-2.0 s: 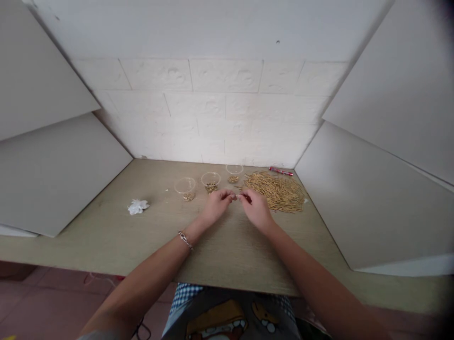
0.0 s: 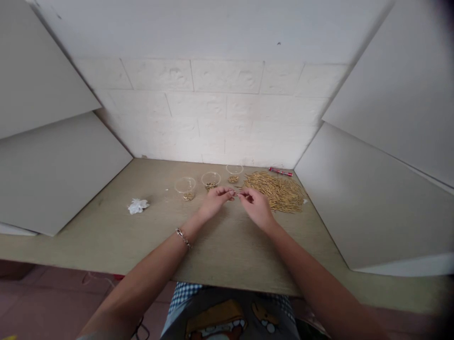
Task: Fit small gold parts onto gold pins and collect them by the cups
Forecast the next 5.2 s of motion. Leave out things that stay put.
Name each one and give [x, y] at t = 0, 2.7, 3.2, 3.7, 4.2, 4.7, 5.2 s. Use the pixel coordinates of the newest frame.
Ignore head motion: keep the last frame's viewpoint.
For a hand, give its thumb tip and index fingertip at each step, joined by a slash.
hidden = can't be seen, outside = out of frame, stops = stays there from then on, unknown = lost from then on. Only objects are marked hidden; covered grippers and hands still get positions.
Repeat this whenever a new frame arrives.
small red glue tube: [245, 196] [264, 177] [241, 203] [242, 201] [243, 201] stops
right hand: [240, 196]/[238, 196] [252, 185]/[252, 191] [239, 202]/[237, 202] [239, 202]/[239, 202] [238, 200]/[235, 199] [240, 197]/[237, 198] [241, 198]/[240, 199]

